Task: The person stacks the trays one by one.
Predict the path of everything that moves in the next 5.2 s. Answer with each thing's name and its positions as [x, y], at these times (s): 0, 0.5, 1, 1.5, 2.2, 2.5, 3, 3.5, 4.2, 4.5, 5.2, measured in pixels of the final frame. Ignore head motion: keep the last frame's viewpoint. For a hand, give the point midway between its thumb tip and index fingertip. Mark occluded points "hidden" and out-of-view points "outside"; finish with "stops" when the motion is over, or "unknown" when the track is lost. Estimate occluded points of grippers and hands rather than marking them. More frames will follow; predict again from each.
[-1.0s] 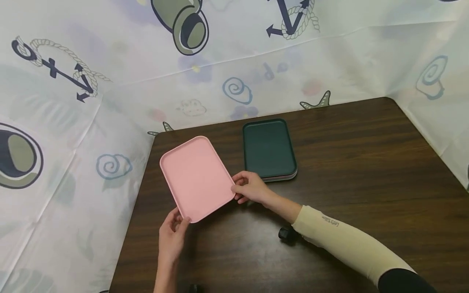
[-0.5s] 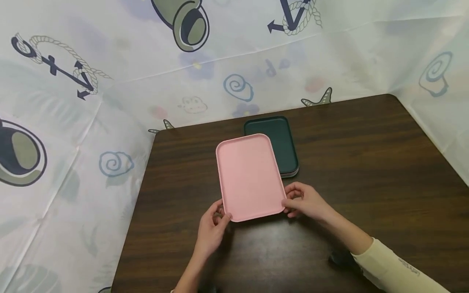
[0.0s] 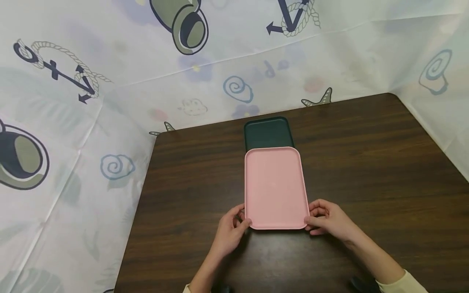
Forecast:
pink tray: [276, 187] [276, 183] [275, 176] [275, 171] [272, 159] [271, 157] [271, 153] [270, 150] [270, 147] stops
left hand: [244, 212] [244, 208] [243, 199] [243, 193] [242, 181] [241, 178] [240, 173] [240, 169] [240, 165] stops
right hand: [299, 214] [299, 209] [297, 202] [297, 194] [294, 180] [292, 175] [291, 171] [291, 167] [291, 162] stops

